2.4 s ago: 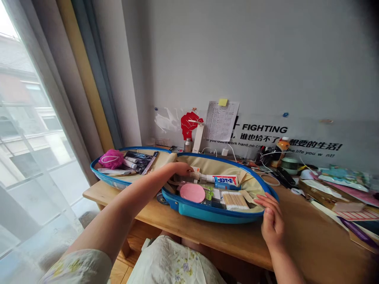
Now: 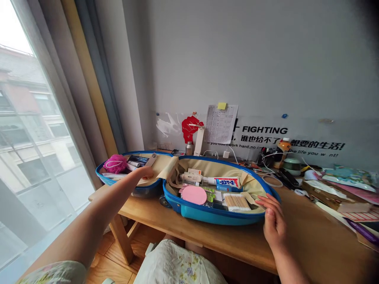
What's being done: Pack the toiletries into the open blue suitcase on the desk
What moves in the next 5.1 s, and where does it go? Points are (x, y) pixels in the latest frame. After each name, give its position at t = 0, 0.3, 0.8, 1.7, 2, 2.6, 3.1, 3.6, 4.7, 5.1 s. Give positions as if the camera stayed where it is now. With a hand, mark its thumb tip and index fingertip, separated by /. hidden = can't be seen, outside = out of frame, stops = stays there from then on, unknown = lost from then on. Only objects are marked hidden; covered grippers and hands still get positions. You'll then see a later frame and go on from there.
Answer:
left hand: (160, 171)/(157, 169) (168, 162)/(166, 165) (210, 174)/(211, 174) (206, 186)/(210, 185) (206, 187)/(214, 190) (212, 172)/(214, 175) (209, 168)/(213, 168) (211, 175)/(214, 175) (211, 189)/(214, 188) (216, 178)/(215, 176)

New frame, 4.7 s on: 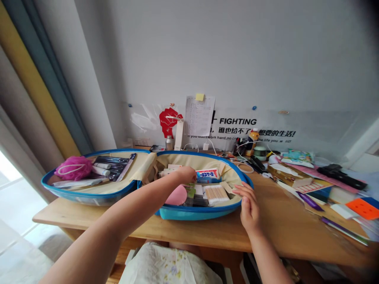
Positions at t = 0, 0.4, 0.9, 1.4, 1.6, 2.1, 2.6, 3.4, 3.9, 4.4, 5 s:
small white tube: (101, 171) (101, 171) (101, 171) (101, 171) (101, 171) (101, 171) (101, 171) (101, 171) (101, 172) (102, 173) (140, 142)
left hand: (192, 183)/(195, 182) (196, 171)/(196, 170) (195, 161)/(195, 158) (197, 160)/(195, 163) (198, 160)/(196, 164) (196, 178)/(199, 177) (195, 182)/(197, 184) (172, 143)/(172, 146) (113, 163)/(110, 162) (105, 174)/(108, 170) (141, 147)/(144, 141)

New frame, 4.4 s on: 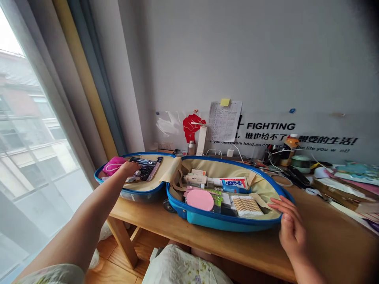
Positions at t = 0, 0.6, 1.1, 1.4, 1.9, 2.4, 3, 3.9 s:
small white tube: (135, 172) (170, 147) (198, 172) (200, 174) (195, 174) stops
small white tube: (135, 166) (135, 166) (135, 166) (135, 166) (135, 166) (136, 165) (138, 163) (197, 169)
left hand: (137, 174)/(139, 170) (169, 151)/(170, 145) (195, 173)/(196, 170) (196, 175)/(195, 171) (180, 152)/(177, 158) (136, 170)/(138, 165) (143, 164)/(143, 161) (196, 171)/(197, 167)

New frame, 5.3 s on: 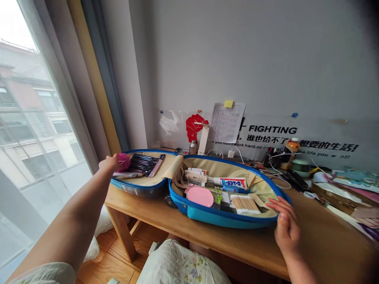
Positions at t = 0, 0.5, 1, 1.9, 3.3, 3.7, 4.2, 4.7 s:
pink bath pouf: (122, 162) (143, 140) (244, 173) (252, 184) stops
white plastic packet: (124, 175) (124, 175) (124, 175) (124, 175) (125, 172) (153, 148) (220, 177) (223, 180)
left hand: (122, 164)/(118, 156) (138, 144)/(136, 138) (231, 169)/(227, 165) (235, 183)/(230, 168) (126, 170)/(126, 169) (143, 150)/(149, 146) (204, 173)/(216, 171) (210, 182)/(221, 178)

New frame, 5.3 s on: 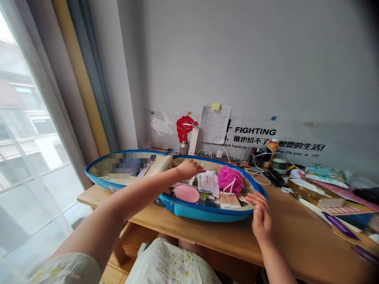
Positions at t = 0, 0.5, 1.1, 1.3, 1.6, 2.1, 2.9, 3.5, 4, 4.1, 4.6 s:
blue suitcase: (172, 189) (172, 189) (172, 189) (172, 189) (172, 189) (172, 189) (172, 189) (172, 189) (177, 189) (181, 189) (205, 193)
toothbrush multipack: (133, 165) (133, 165) (138, 164) (137, 160) (145, 165) (185, 178) (184, 181) (179, 184) stops
left hand: (195, 173)/(204, 172) (138, 170)/(138, 164) (130, 175)/(136, 165) (128, 171)/(134, 161) (131, 167)/(141, 160) (170, 172)/(183, 173) (170, 178)/(182, 171) (128, 188)/(133, 185) (136, 188)/(141, 188) (141, 189)/(145, 189) (174, 198)/(178, 195)
right hand: (257, 206)/(245, 200) (257, 206)/(245, 200) (258, 207)/(245, 200) (257, 206)/(245, 200) (257, 206)/(245, 200) (258, 206)/(245, 200) (257, 206)/(245, 200) (257, 206)/(245, 200) (268, 206)/(255, 203) (276, 205)/(263, 204) (245, 187)/(245, 188)

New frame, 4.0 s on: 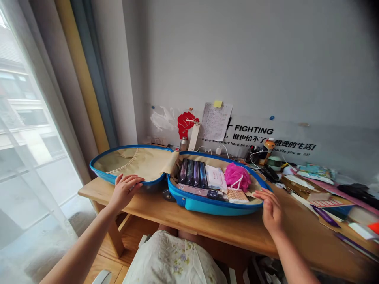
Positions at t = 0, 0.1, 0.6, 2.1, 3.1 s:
blue suitcase: (179, 183) (184, 184) (207, 187) (220, 188) (222, 189)
toothbrush multipack: (193, 176) (193, 176) (193, 176) (237, 178) (167, 161)
left hand: (140, 182)/(144, 182) (145, 183)/(149, 183) (178, 191)/(182, 189) (135, 176)/(141, 170) (135, 176)/(140, 170)
right hand: (266, 199)/(254, 196) (273, 198)/(260, 197) (245, 181)/(244, 183) (245, 172)/(247, 163) (174, 161)/(168, 157)

